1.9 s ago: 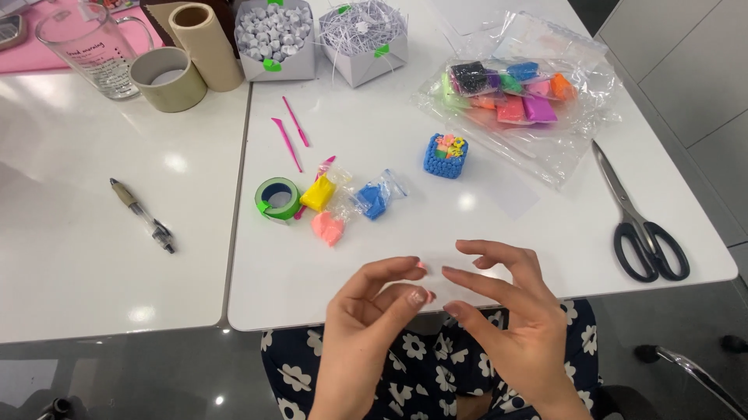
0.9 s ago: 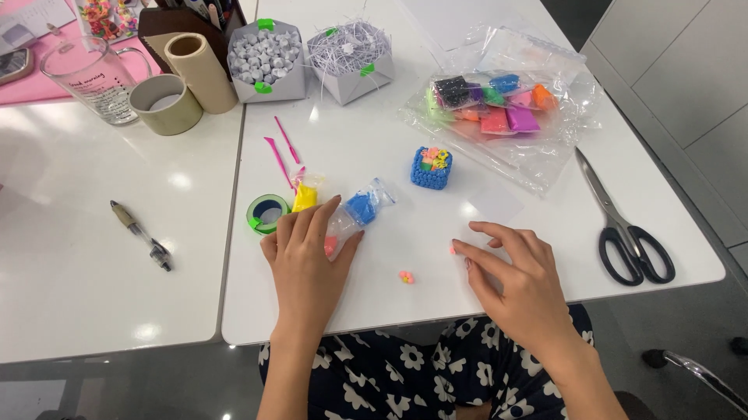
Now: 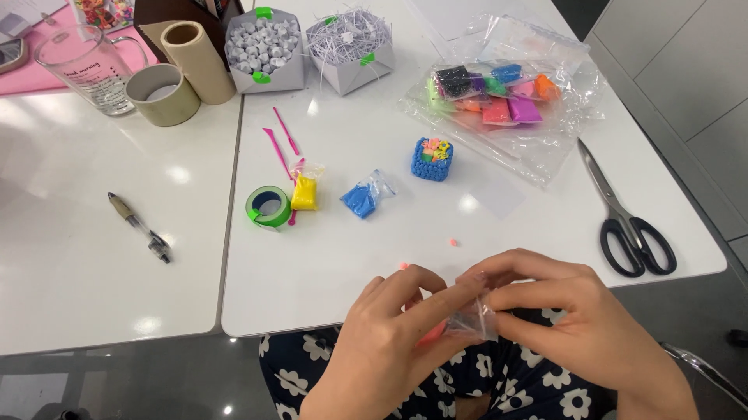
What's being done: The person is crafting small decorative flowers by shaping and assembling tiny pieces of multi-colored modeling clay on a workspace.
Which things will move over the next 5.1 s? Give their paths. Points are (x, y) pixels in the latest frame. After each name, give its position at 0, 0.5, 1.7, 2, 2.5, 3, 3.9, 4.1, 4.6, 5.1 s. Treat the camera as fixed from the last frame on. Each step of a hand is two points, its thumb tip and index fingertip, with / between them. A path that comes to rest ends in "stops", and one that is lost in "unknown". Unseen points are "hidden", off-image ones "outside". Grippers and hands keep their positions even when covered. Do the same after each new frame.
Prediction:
small plastic bag of pink clay: (444, 327) (449, 309) (466, 312) (340, 253) (311, 236) stops
tiny pink clay piece: (455, 243) (455, 243) (455, 243) (455, 243) (448, 240) hidden hidden hidden (440, 267) (451, 271)
left hand: (475, 330)/(478, 277) (458, 321)/(438, 268) (465, 315)/(457, 284) (354, 263)/(336, 240) (316, 243)/(299, 227) (313, 241)/(278, 219) (312, 244)/(278, 222) (312, 244)/(277, 221) (308, 244)/(273, 223) (408, 281)/(404, 242)
right hand: (487, 311)/(483, 325) (475, 300)/(449, 290) (498, 312)/(492, 297) (488, 244)/(475, 230) (470, 252)/(451, 238) (448, 281)/(440, 245) (457, 310)/(443, 261) (461, 305)/(447, 256) (473, 303)/(453, 266) (457, 277)/(452, 271)

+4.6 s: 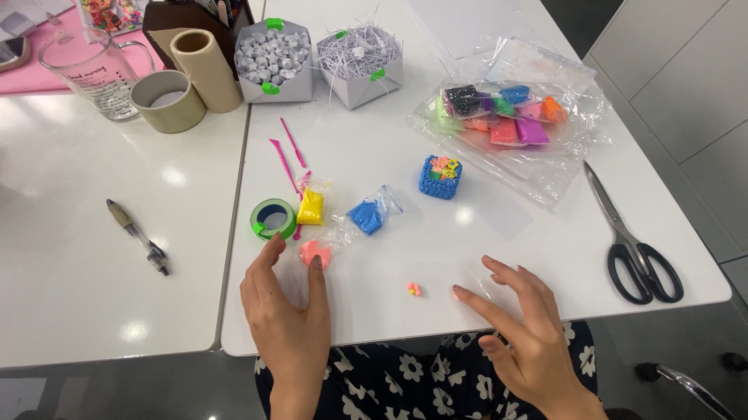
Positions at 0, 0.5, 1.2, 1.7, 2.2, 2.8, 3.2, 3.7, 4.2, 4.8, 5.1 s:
small plastic bag of pink clay: (317, 251) (317, 251) (317, 251) (317, 251) (317, 251) (317, 251) (317, 251) (335, 254) (338, 260) (424, 306) (451, 304)
tiny pink clay piece: (455, 294) (462, 297) (452, 299) (404, 294) (406, 291) (404, 293) hidden hidden hidden hidden hidden
left hand: (315, 262)/(280, 240) (416, 304)/(414, 264) (394, 299)/(401, 266) (390, 308)/(394, 280) (401, 320)/(398, 290) (418, 330)/(400, 293) (379, 292)/(341, 258) (368, 252)/(342, 224) (379, 261)/(352, 228) (463, 319)/(465, 269) (480, 325)/(486, 275)
right hand: (485, 331)/(463, 289) (467, 301)/(461, 295) (454, 305)/(451, 295) (411, 301)/(405, 292) (426, 300)/(405, 289) (447, 297)/(407, 287) (454, 292)/(425, 270) (451, 290)/(432, 275) (452, 285)/(435, 268) (451, 302)/(441, 318) (461, 306)/(457, 330)

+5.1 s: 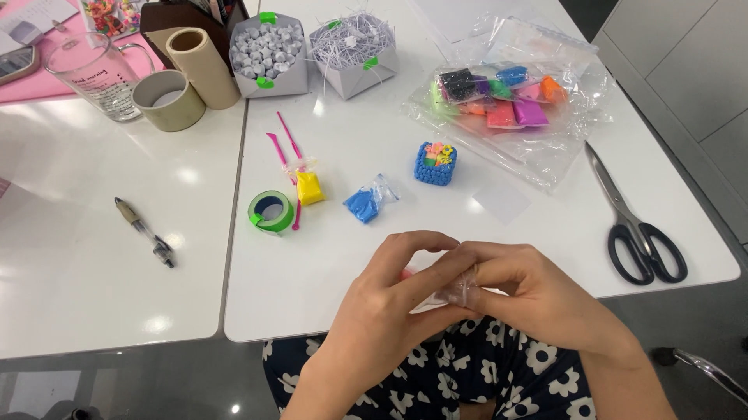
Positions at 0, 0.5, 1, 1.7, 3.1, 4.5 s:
small plastic bag of pink clay: (435, 286) (438, 291) (450, 291) (436, 291) (294, 248) (294, 248)
pinch of pink clay: hidden hidden hidden hidden (451, 281) (459, 243)
left hand: (468, 306)/(471, 257) (426, 294)/(427, 261) (443, 294)/(437, 263) (428, 292)/(422, 262) (448, 279)/(439, 276) (415, 297)/(396, 245)
right hand: (449, 289)/(446, 312) (458, 301)/(442, 273) (469, 311)/(458, 275) (467, 300)/(455, 269) (459, 278)/(442, 276) (464, 256)/(453, 240)

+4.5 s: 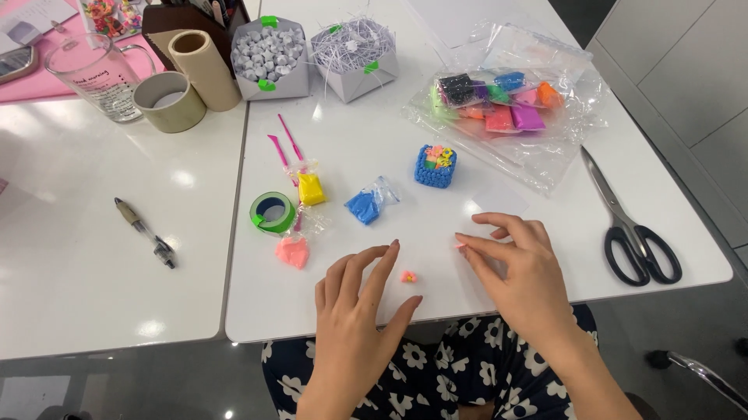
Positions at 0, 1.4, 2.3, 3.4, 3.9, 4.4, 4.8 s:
pinch of pink clay: (458, 244) (449, 314) (396, 296) hidden hidden hidden hidden
left hand: (415, 297)/(396, 245) (444, 305)/(457, 313) (385, 287)/(408, 297) (349, 276)/(359, 275) (304, 252)/(328, 258) (293, 233)/(297, 219) (339, 246)/(339, 233)
right hand: (463, 256)/(452, 241) (453, 316)/(447, 296) (451, 275)/(436, 269) (441, 258)/(427, 255) (451, 245)/(442, 248) (463, 243)/(459, 236) (462, 244)/(456, 237)

